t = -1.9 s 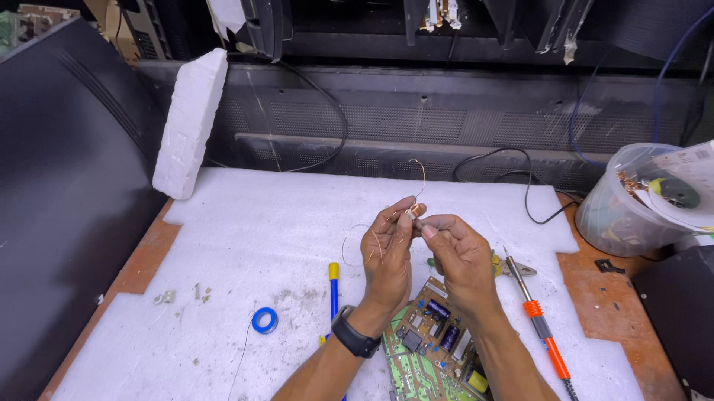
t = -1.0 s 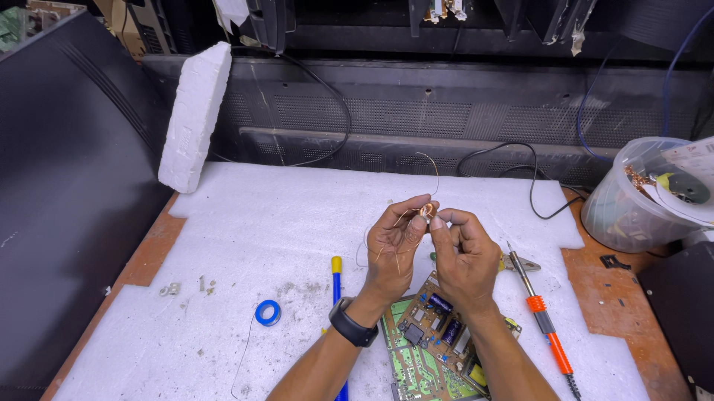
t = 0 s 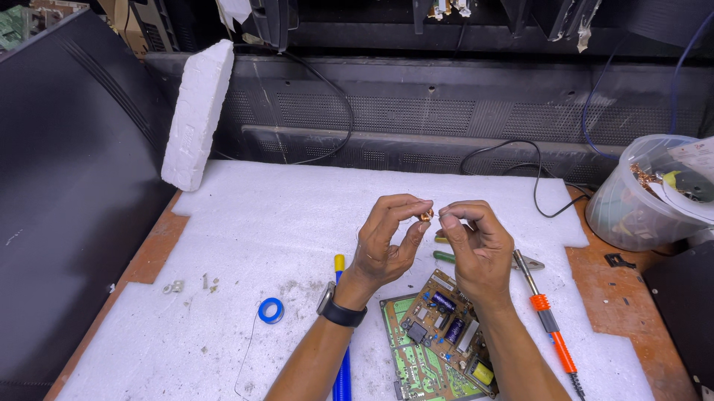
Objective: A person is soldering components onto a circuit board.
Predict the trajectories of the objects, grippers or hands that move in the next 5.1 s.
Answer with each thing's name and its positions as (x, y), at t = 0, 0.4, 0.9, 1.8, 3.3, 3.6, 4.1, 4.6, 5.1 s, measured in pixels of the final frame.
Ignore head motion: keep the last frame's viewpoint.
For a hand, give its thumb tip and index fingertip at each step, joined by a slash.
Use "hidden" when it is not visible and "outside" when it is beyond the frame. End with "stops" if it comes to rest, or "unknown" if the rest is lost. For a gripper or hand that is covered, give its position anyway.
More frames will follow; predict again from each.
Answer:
left hand: (425, 219)/(428, 204) (426, 221)/(427, 206) (433, 229)/(437, 215) (433, 235)/(427, 216) (434, 235)/(425, 204) (431, 232)/(423, 199) (433, 236)/(423, 200) (434, 233)/(420, 193) (430, 229)/(413, 186)

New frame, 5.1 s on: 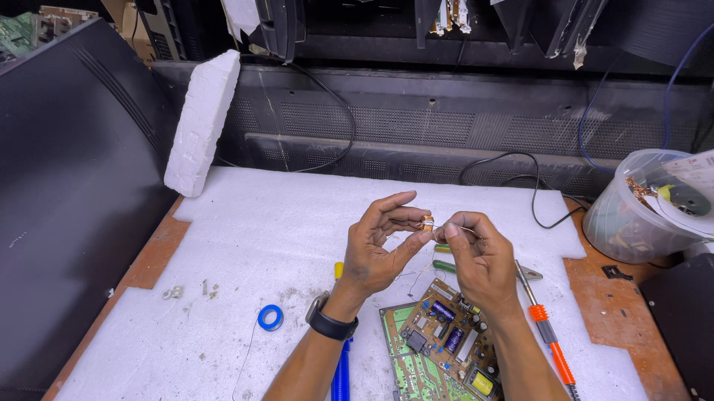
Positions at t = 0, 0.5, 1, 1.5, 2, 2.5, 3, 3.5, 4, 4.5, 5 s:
small copper-wound toroid coil: (427, 224) (424, 222) (421, 234) (418, 242) (417, 244) (418, 243) (424, 245) (414, 233) (417, 226) (430, 226) (434, 227)
left hand: (431, 236)/(414, 194) (428, 235)/(410, 192) (428, 244)/(419, 196) (421, 253)/(407, 184) (422, 257)/(398, 182) (419, 257)/(406, 185) (426, 260)/(413, 193) (416, 246)/(396, 184) (415, 237)/(404, 190) (426, 232)/(434, 210) (421, 228)/(442, 216)
right hand: (451, 229)/(442, 226) (445, 232)/(438, 228) (449, 243)/(437, 231) (434, 241)/(427, 239) (428, 245)/(427, 242) (425, 252)/(426, 251) (438, 252)/(445, 261) (525, 247)/(512, 266) (424, 263)/(428, 252) (442, 236)/(437, 226) (449, 237)/(452, 233)

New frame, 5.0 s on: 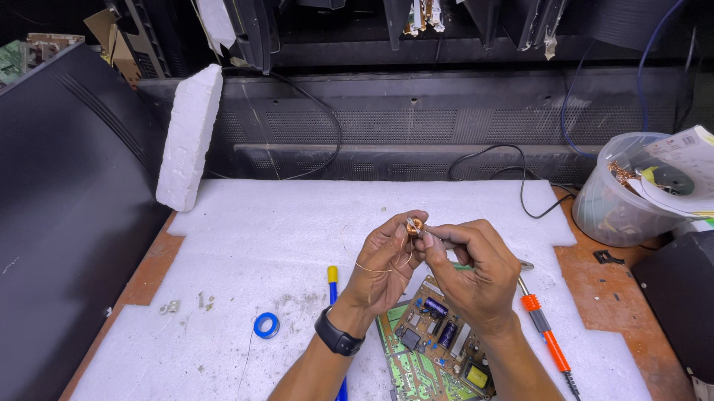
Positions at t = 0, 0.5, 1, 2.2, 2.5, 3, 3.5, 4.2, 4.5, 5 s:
small copper-wound toroid coil: (415, 226) (416, 233) (414, 235) (415, 241) (418, 243) (410, 234) (409, 232) (398, 227) stops
left hand: (403, 228)/(424, 214) (406, 232)/(424, 218) (414, 245)/(419, 218) (415, 255)/(389, 195) (418, 257)/(394, 197) (414, 244)/(390, 195) (414, 243)/(389, 195) (404, 238)/(375, 187) (402, 234)/(369, 184) (406, 236)/(377, 182)
right hand: (427, 235)/(430, 231) (430, 238)/(430, 236) (429, 241)/(429, 235) (430, 237)/(422, 236) (431, 236)/(425, 235) (422, 232)/(416, 227) (421, 233)/(415, 230) (415, 235)/(418, 213) (416, 234)/(420, 212) (416, 234)/(411, 222)

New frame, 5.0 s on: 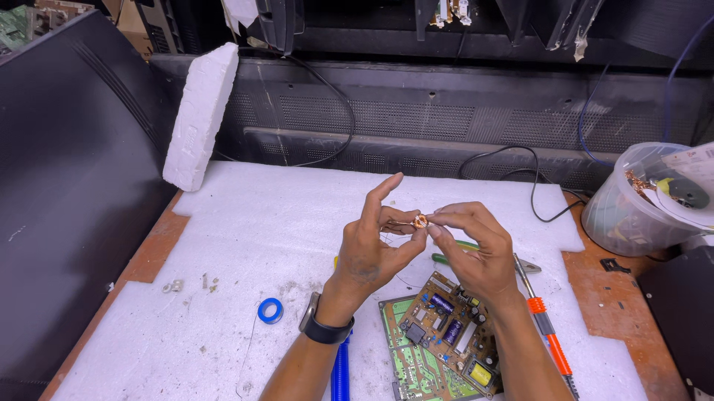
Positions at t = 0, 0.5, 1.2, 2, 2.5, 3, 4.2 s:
small copper-wound toroid coil: (419, 222) (429, 225) (397, 208) (417, 221) (419, 221) (413, 228) (390, 203)
left hand: (425, 230)/(400, 173) (431, 237)/(413, 185) (399, 216)/(376, 172) (419, 235)/(389, 173) (423, 236)/(399, 174) (419, 240)/(393, 170) (394, 216)/(353, 154)
right hand: (434, 229)/(430, 216) (442, 249)/(439, 251) (446, 227)/(451, 222) (432, 230)/(427, 224) (427, 233)/(426, 221) (429, 233)/(415, 224) (451, 228)/(456, 205)

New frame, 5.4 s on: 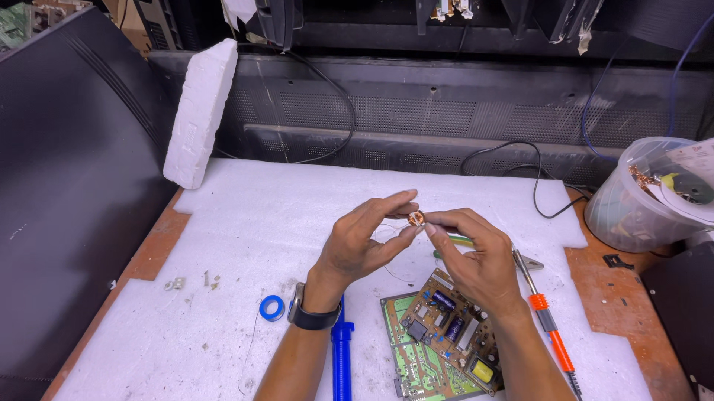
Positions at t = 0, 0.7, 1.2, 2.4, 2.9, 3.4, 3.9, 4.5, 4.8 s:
small copper-wound toroid coil: (416, 218) (420, 222) (415, 216) (419, 222) (419, 226) (360, 182) (398, 211) (415, 220) (420, 222)
left hand: (420, 227)/(416, 190) (425, 234)/(423, 213) (420, 227)/(416, 206) (423, 233)/(420, 212) (422, 237)/(424, 218) (362, 190)/(363, 180) (405, 222)/(401, 202) (418, 233)/(416, 213) (422, 234)/(420, 214)
right hand: (430, 229)/(421, 218) (429, 227)/(426, 220) (433, 224)/(435, 203) (429, 232)/(435, 196) (436, 233)/(428, 237) (496, 259)/(508, 279) (443, 222)/(445, 206) (429, 222)/(425, 219) (428, 229)/(423, 226)

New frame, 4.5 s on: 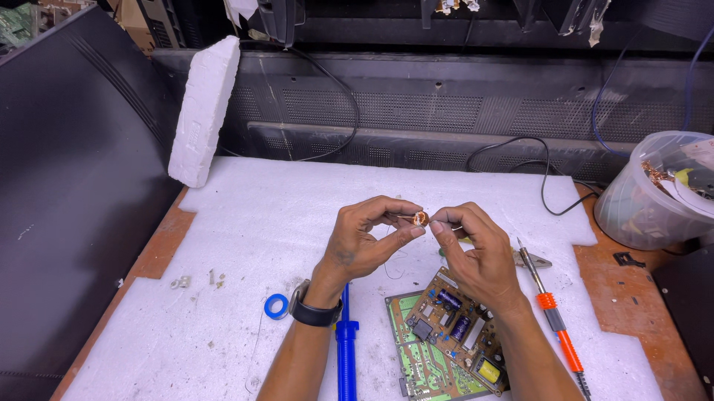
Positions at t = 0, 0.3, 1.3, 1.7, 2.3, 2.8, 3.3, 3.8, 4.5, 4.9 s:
small copper-wound toroid coil: (421, 218) (425, 220) (390, 203) (407, 210) (400, 203) (371, 185) (412, 209) (415, 208) (416, 211) (419, 214)
left hand: (423, 231)/(421, 212) (427, 232)/(425, 212) (390, 211)/(388, 197) (407, 218)/(404, 202) (403, 213)/(402, 191) (376, 193)/(369, 177) (416, 220)/(414, 201) (418, 219)/(416, 200) (420, 222)/(416, 202) (423, 221)/(425, 202)
right hand: (435, 221)/(430, 217) (433, 227)/(429, 225) (441, 287)/(443, 287) (412, 289)/(404, 261) (447, 221)/(448, 252) (594, 177)/(565, 196) (431, 218)/(428, 202) (427, 218)/(423, 214) (426, 227)/(422, 202) (436, 217)/(427, 209)

